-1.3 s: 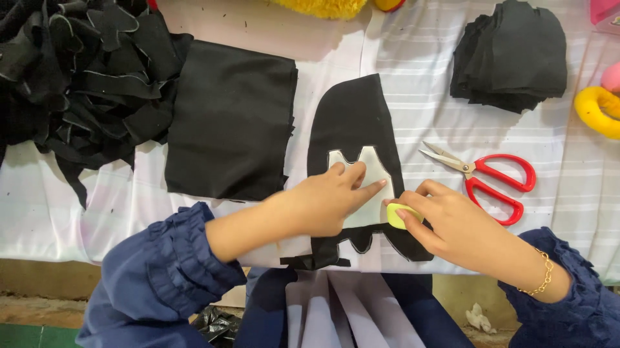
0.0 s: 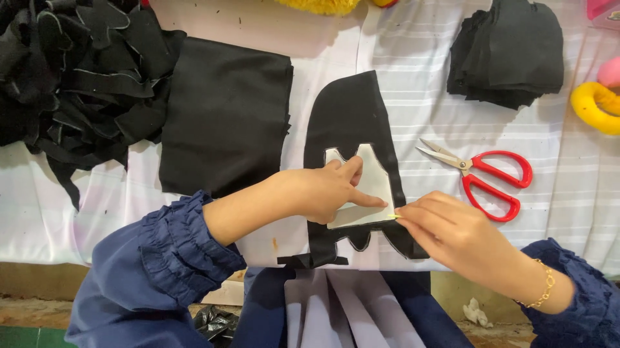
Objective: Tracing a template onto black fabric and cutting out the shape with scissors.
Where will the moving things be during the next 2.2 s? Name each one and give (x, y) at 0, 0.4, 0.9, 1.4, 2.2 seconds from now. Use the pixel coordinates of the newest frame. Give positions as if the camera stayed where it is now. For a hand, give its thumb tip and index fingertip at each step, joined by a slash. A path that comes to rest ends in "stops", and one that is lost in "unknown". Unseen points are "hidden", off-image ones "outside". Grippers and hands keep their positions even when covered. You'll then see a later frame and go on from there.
yellow tailor's chalk: (395, 217) (383, 224) (406, 211) (396, 211) (394, 208)
left hand: (323, 201)/(384, 205) (335, 213)/(384, 210) (335, 209)/(384, 206) (367, 239)/(370, 203) (389, 260)/(374, 211)
right hand: (402, 223)/(401, 214) (393, 233)/(387, 222) (414, 216)/(410, 212) (408, 210)/(396, 203) (402, 208)/(397, 202)

